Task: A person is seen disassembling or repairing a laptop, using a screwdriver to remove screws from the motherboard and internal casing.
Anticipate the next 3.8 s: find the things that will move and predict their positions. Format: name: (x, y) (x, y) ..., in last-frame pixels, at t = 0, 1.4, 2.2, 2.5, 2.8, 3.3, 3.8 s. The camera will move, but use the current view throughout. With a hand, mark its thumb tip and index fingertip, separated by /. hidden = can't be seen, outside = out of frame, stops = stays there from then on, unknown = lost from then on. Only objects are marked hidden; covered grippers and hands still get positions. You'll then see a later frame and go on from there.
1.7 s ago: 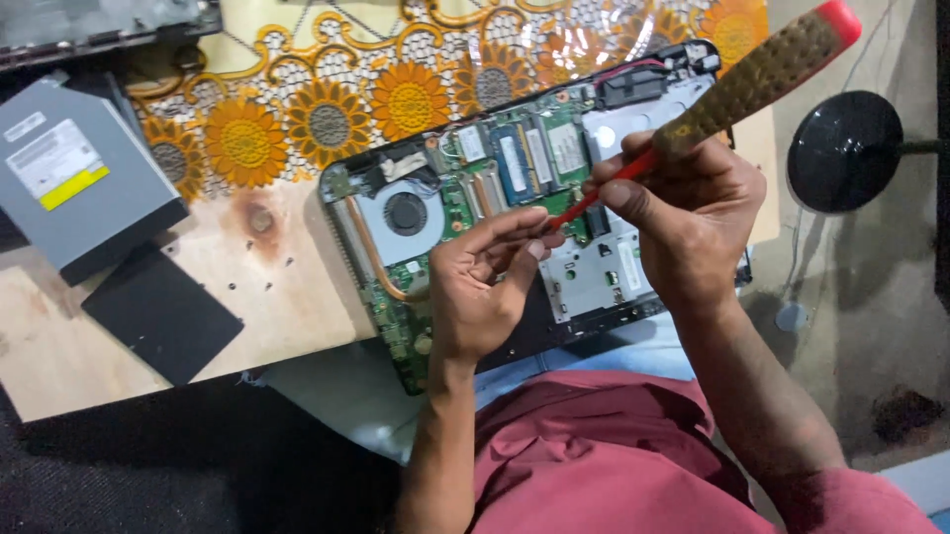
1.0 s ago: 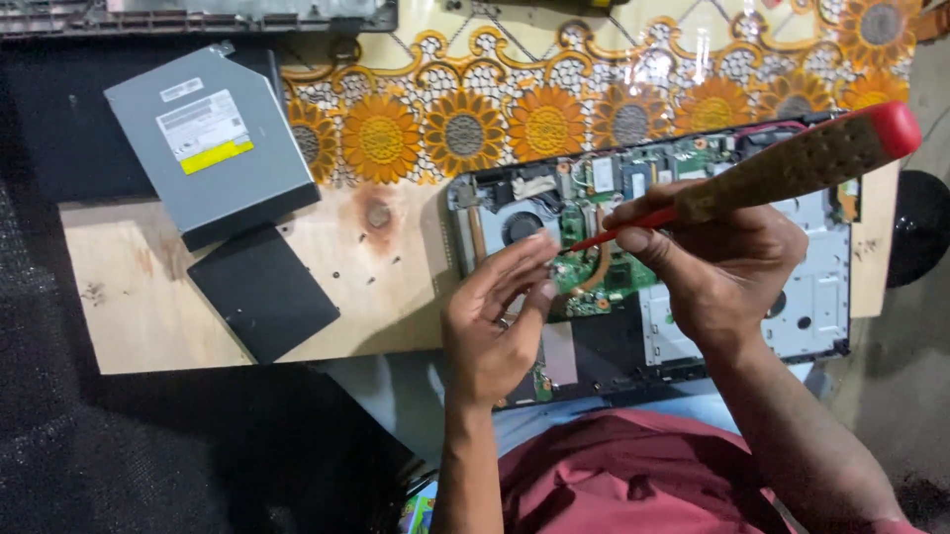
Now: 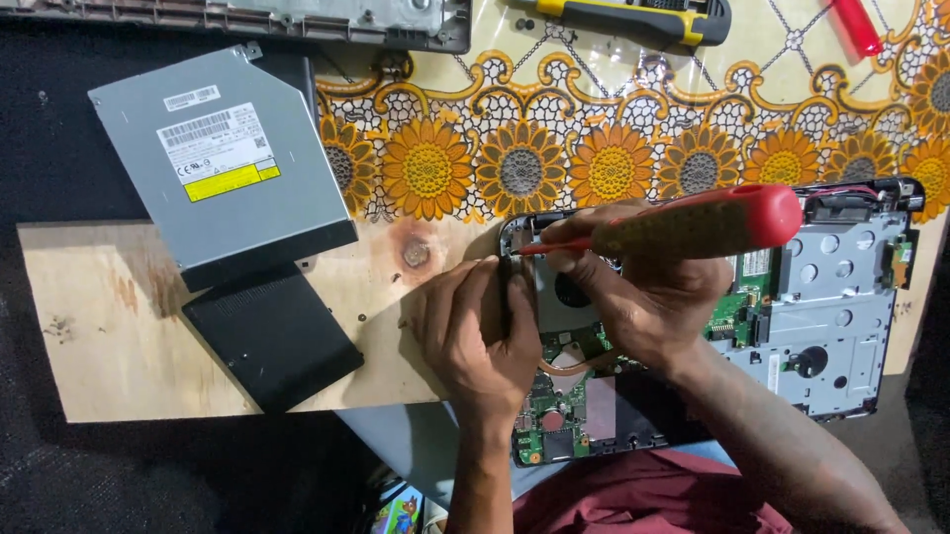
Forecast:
red screwdriver with tape-wrapped handle: (661, 233) (613, 294) (596, 307) (589, 329) (576, 315) (581, 349) (578, 345)
right hand: (565, 257)/(588, 228) (546, 288)/(665, 310) (637, 320)/(688, 329) (568, 346)/(657, 365) (615, 329)/(673, 346) (549, 349)/(582, 437) (623, 401)/(676, 411)

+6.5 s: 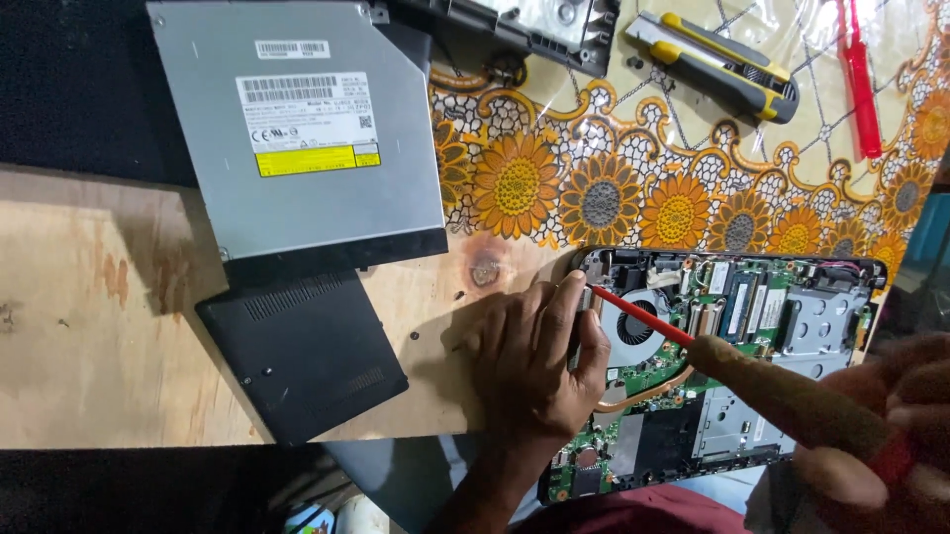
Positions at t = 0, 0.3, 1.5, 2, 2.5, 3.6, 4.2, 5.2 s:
red screwdriver with tape-wrapped handle: (750, 381) (753, 371) (730, 383) (732, 375) (832, 373) (836, 375) (844, 386) outside
left hand: (586, 308)/(577, 276) (588, 305)/(578, 274) (589, 312)/(580, 277) (592, 308)/(584, 277) (608, 316)/(595, 287) (626, 330)/(638, 298) (558, 372)/(562, 371) (773, 418)/(777, 378)
right hand: (908, 419)/(877, 456) outside (821, 429)/(775, 384) (828, 450)/(751, 351) (782, 402)/outside (925, 382)/(875, 352) (918, 391)/(877, 358) outside

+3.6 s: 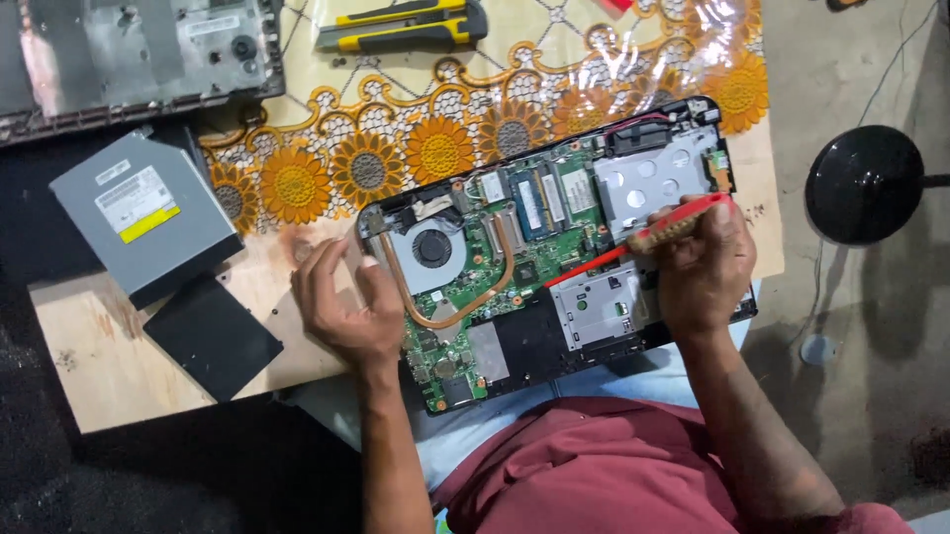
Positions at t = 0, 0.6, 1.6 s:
red screwdriver with tape-wrapped handle: (653, 236) (659, 243) (731, 102)
left hand: (363, 263)/(349, 237) (327, 308)/(314, 305) (590, 297)/(584, 259)
right hand: (731, 209)/(689, 199) (729, 221)/(694, 203) (781, 106)/(801, 48)

